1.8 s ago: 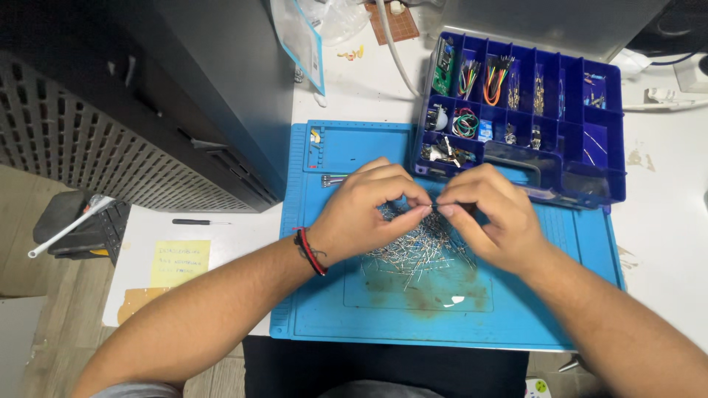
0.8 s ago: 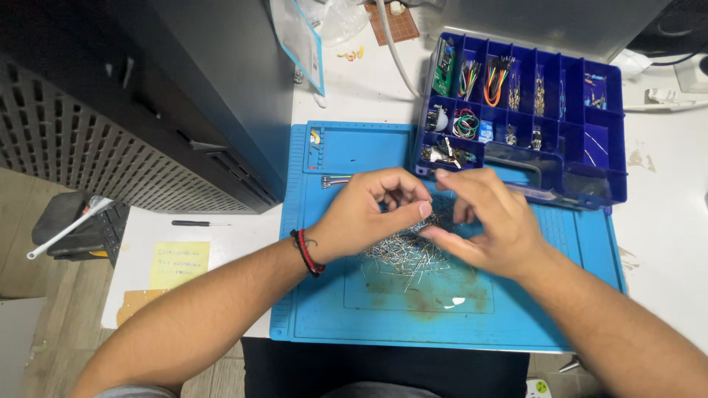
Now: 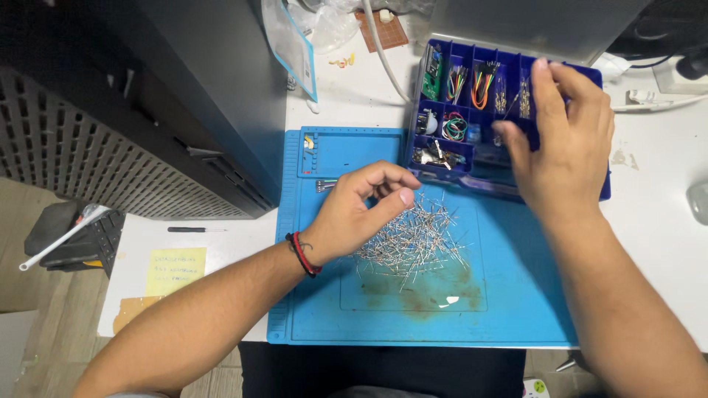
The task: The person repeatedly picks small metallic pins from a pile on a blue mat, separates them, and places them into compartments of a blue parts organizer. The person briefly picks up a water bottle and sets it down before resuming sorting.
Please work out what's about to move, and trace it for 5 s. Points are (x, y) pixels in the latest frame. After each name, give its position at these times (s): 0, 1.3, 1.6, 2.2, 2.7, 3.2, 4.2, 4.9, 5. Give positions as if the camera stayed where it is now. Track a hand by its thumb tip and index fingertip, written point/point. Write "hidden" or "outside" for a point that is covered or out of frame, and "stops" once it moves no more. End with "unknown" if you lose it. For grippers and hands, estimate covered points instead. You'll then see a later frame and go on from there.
small resistor with thin wire leads: hidden hidden hidden hidden (406, 197) (413, 198) (403, 185) (419, 202) (419, 202)
left hand: (412, 196)/(416, 188) (376, 161)/(391, 156) (355, 151)/(373, 146) (354, 149)/(371, 145) (397, 194)/(405, 190) (407, 199)/(405, 199) (403, 187)/(407, 188) (418, 204)/(422, 197) (418, 204)/(421, 198)
right hand: (498, 120)/(540, 66) outside (395, 254)/(384, 234) (374, 234)/(364, 219) (416, 207)/(416, 187) (423, 202)/(432, 181) (414, 212)/(428, 182) (417, 212)/(442, 171) (416, 214)/(442, 171)

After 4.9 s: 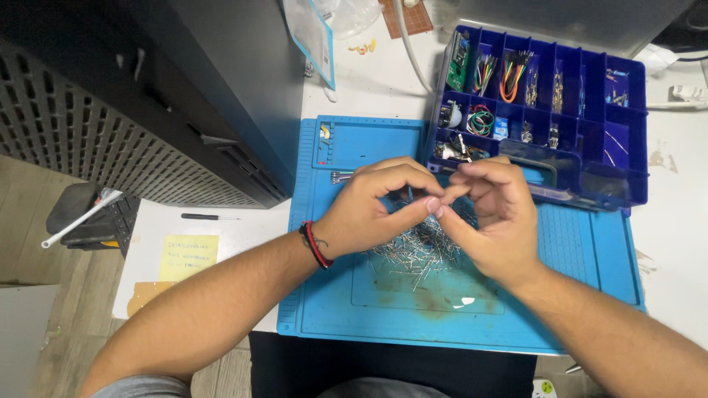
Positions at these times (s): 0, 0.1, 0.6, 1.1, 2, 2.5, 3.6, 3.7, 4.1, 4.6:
left hand: (439, 201)/(444, 194) (438, 201)/(443, 194) (431, 186)/(434, 177) (436, 195)/(438, 181) (434, 188)/(440, 181) (435, 193)/(444, 183) (438, 196)/(447, 186) (437, 195)/(446, 187) (436, 195)/(445, 192) (439, 200)/(448, 192)
right hand: (436, 208)/(465, 166) (435, 210)/(465, 166) (438, 200)/(449, 188) (440, 196)/(447, 194) (449, 191)/(453, 189) (449, 194)/(450, 191) stops

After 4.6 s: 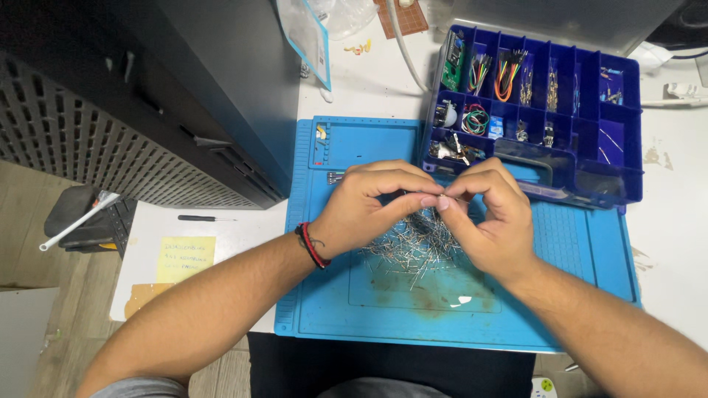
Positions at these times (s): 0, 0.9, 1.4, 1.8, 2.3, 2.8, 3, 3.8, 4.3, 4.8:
left hand: (434, 199)/(443, 192) (432, 194)/(437, 187) (432, 194)/(439, 189) (430, 192)/(436, 189) (430, 191)/(432, 179) (403, 161)/(408, 143) (400, 159)/(411, 148) (400, 157)/(409, 142) (400, 156)/(408, 142) (425, 186)/(430, 171)
right hand: (441, 195)/(449, 193) (435, 202)/(446, 194) (435, 203)/(443, 196) (440, 201)/(449, 196) (450, 190)/(453, 186) (531, 123)/(533, 122) (577, 90)/(578, 90) (462, 190)/(491, 185) (412, 243)/(422, 240) (426, 209)/(423, 209)

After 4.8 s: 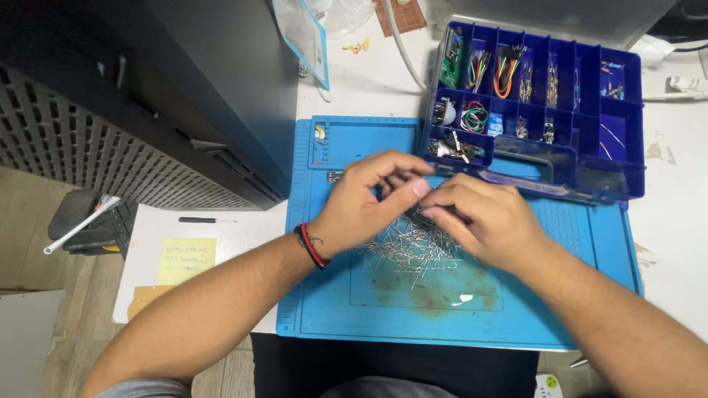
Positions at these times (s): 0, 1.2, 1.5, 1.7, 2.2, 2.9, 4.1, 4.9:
small resistor with thin wire leads: (420, 207) (439, 194) (433, 198) (435, 198) (442, 200) (441, 192) stops
left hand: (424, 185)/(429, 170) (433, 203)/(441, 187) (426, 198)/(434, 194) (429, 200)/(438, 192) (441, 211)/(441, 195) (432, 194)/(440, 187) stops
right hand: (425, 208)/(423, 208) (444, 192)/(448, 189) (442, 197)/(443, 198) (443, 197)/(448, 195) (447, 195)/(450, 193) (444, 192)/(448, 190) stops

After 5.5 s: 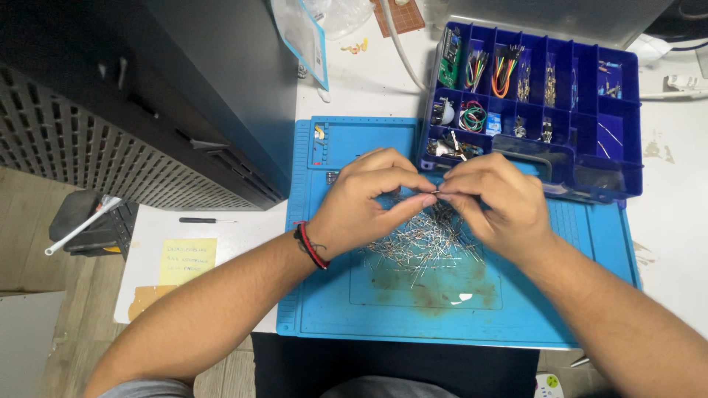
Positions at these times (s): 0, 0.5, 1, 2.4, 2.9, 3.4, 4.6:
small resistor with thin wire leads: (437, 192) (436, 196) (437, 193) (438, 193) (434, 199) (427, 206) hidden
left hand: (429, 195)/(435, 186) (429, 192)/(433, 189) (431, 197)/(434, 192) (429, 198)/(429, 195) (427, 203)/(428, 199) (427, 195)/(425, 185) (421, 183)/(428, 174)
right hand: (441, 187)/(439, 190) (442, 187)/(440, 190) (447, 185)/(442, 190) (449, 187)/(444, 186) (439, 195)/(436, 195) (427, 207)/(435, 160) (574, 97)/(613, 110)

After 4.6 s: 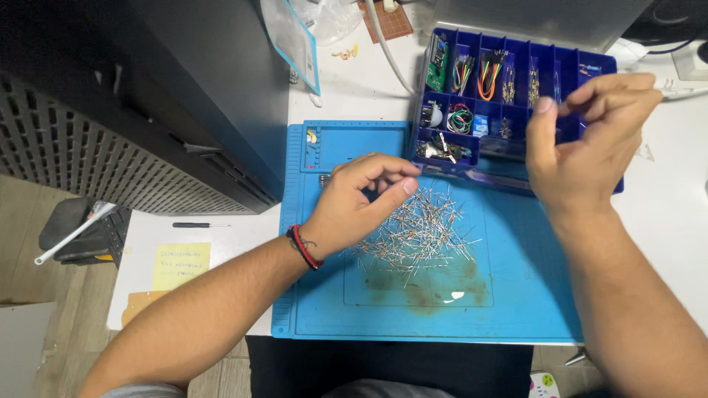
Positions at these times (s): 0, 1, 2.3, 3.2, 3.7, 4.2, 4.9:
left hand: (412, 184)/(418, 175) (390, 189)/(395, 173) (423, 200)/(421, 198) (428, 207)/(420, 196) (427, 208)/(429, 192) (423, 200)/(432, 194) (423, 200)/(431, 194)
right hand: (555, 99)/(592, 111) (406, 234)/(413, 231) (433, 200)/(434, 198) (435, 194)/(440, 192) (433, 196)/(438, 195) (431, 199)/(431, 197) (430, 195)/(435, 193)

